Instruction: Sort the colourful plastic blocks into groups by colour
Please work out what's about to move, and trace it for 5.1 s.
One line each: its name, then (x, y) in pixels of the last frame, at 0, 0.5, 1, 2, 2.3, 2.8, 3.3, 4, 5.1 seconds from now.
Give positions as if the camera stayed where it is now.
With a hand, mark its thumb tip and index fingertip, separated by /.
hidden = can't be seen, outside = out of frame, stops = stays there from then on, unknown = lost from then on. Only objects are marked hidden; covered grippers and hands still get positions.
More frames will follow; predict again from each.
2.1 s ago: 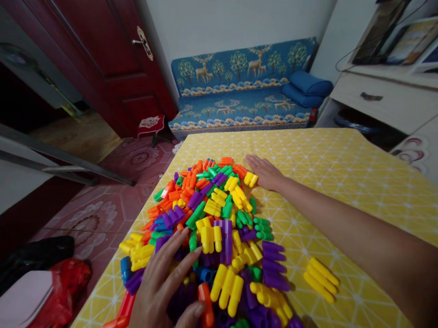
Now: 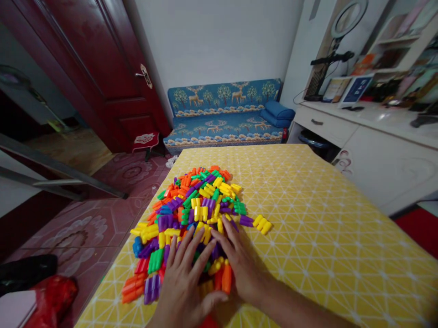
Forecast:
pile of colourful plastic blocks: (192, 228) (190, 232) (190, 235) (196, 239) (200, 240) (199, 234) (204, 236) (203, 236) (230, 236)
left hand: (223, 290)/(215, 241) (207, 233)/(207, 210) (208, 240)/(210, 222) (173, 214)/(167, 207) (190, 214)/(182, 198) (177, 178)/(172, 175) unknown
right hand: (218, 265)/(213, 231) (221, 208)/(216, 193) (226, 200)/(233, 187) (220, 214)/(224, 194) (216, 213)/(219, 195) (228, 173)/(232, 169) (212, 179)/(216, 170) (242, 201)/(244, 187) (245, 192)/(244, 181)

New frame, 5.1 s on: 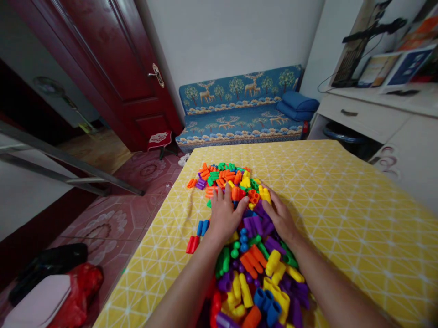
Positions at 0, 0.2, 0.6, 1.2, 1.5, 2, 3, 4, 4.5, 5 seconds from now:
pile of colourful plastic blocks: (246, 251) (243, 243) (240, 237) (241, 237) (242, 236) (244, 237) (240, 238) (241, 267) (245, 264) (241, 250)
left hand: (247, 198)/(232, 186) (224, 179)/(226, 177) (216, 172)/(214, 168) (236, 161)/(228, 155) (243, 169)/(238, 169) (231, 186)/(233, 177) (228, 170)/(227, 168) outside/(182, 264) outside outside
right hand: (263, 200)/(261, 185) (268, 198)/(265, 188) (269, 197)/(264, 187) (272, 196)/(264, 188) (272, 196)/(263, 188) (274, 195)/(265, 190) (275, 195)/(265, 191) (309, 223)/(298, 206) outside unknown

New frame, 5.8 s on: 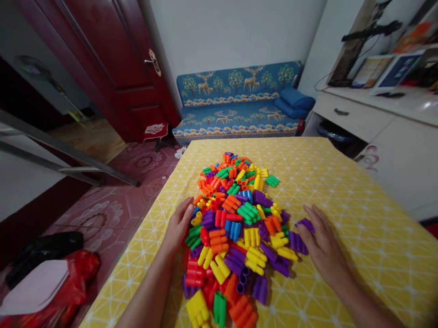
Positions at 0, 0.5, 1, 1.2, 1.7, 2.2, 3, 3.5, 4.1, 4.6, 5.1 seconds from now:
pile of colourful plastic blocks: (236, 228) (229, 229) (232, 223) (231, 223) (230, 235) (230, 230) (227, 235) (230, 229) (230, 230) (223, 235) (222, 234)
purple and yellow blocks: hidden hidden hidden hidden outside outside (243, 208) hidden hidden hidden hidden
left hand: (195, 205)/(196, 198) (201, 193)/(202, 186) (200, 191)/(197, 183) (204, 192)/(205, 182) (202, 191)/(206, 185) (200, 191)/(204, 188) (200, 192)/(203, 188) (198, 189)/(201, 184) (199, 190)/(203, 184) (196, 191)/(201, 185) (188, 190)/(193, 184)
right hand: (296, 227)/(300, 208) (256, 209)/(260, 199) (270, 171)/(268, 172) (254, 169)/(254, 168) (282, 282)/(283, 234) outside (237, 208)/(235, 199) (257, 165)/(259, 163) (273, 192)/(264, 184) (240, 210)/(249, 192) (247, 208)/(248, 196)

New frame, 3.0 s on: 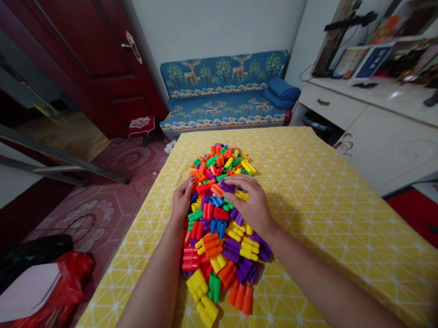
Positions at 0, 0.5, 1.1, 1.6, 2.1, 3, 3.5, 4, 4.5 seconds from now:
left hand: (193, 182)/(196, 178) (190, 179)/(193, 174) (191, 180)/(195, 174) (188, 181)/(194, 175) (180, 180)/(185, 175) (222, 191)/(222, 191) (210, 188)/(210, 179) (209, 190)/(209, 185) (223, 197)/(223, 179)
right hand: (229, 192)/(226, 184) (247, 154)/(249, 152) (262, 177)/(254, 172) (232, 196)/(240, 180) (238, 193)/(239, 183) (238, 197)/(235, 189) (243, 193)/(240, 189) (236, 212)/(231, 191) (234, 200)/(234, 187)

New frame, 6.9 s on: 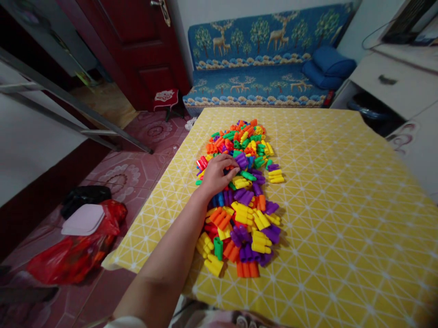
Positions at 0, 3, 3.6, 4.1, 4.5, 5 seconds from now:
pile of colourful plastic blocks: (238, 193) (238, 193) (238, 193) (238, 193) (232, 191) (230, 189)
left hand: (239, 168)/(240, 168) (239, 168)/(241, 167) (239, 168)/(241, 167) (237, 167)/(242, 161) (240, 221)/(248, 191) (237, 182)/(241, 175)

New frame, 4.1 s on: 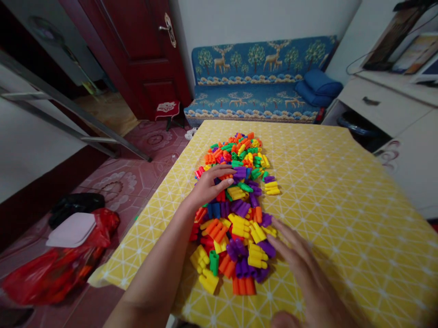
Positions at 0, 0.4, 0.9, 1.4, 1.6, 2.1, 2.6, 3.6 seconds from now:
pile of colourful plastic blocks: (233, 208) (229, 204) (227, 202) (230, 195) stops
small yellow plastic block: hidden hidden (235, 192) (251, 200) (253, 202) (305, 183) (320, 186) (302, 161)
left hand: (234, 181)/(238, 174) (236, 235)/(244, 204) (234, 195)/(238, 188) (250, 207)/(253, 205) (250, 211)/(252, 214) (245, 208)/(253, 209) stops

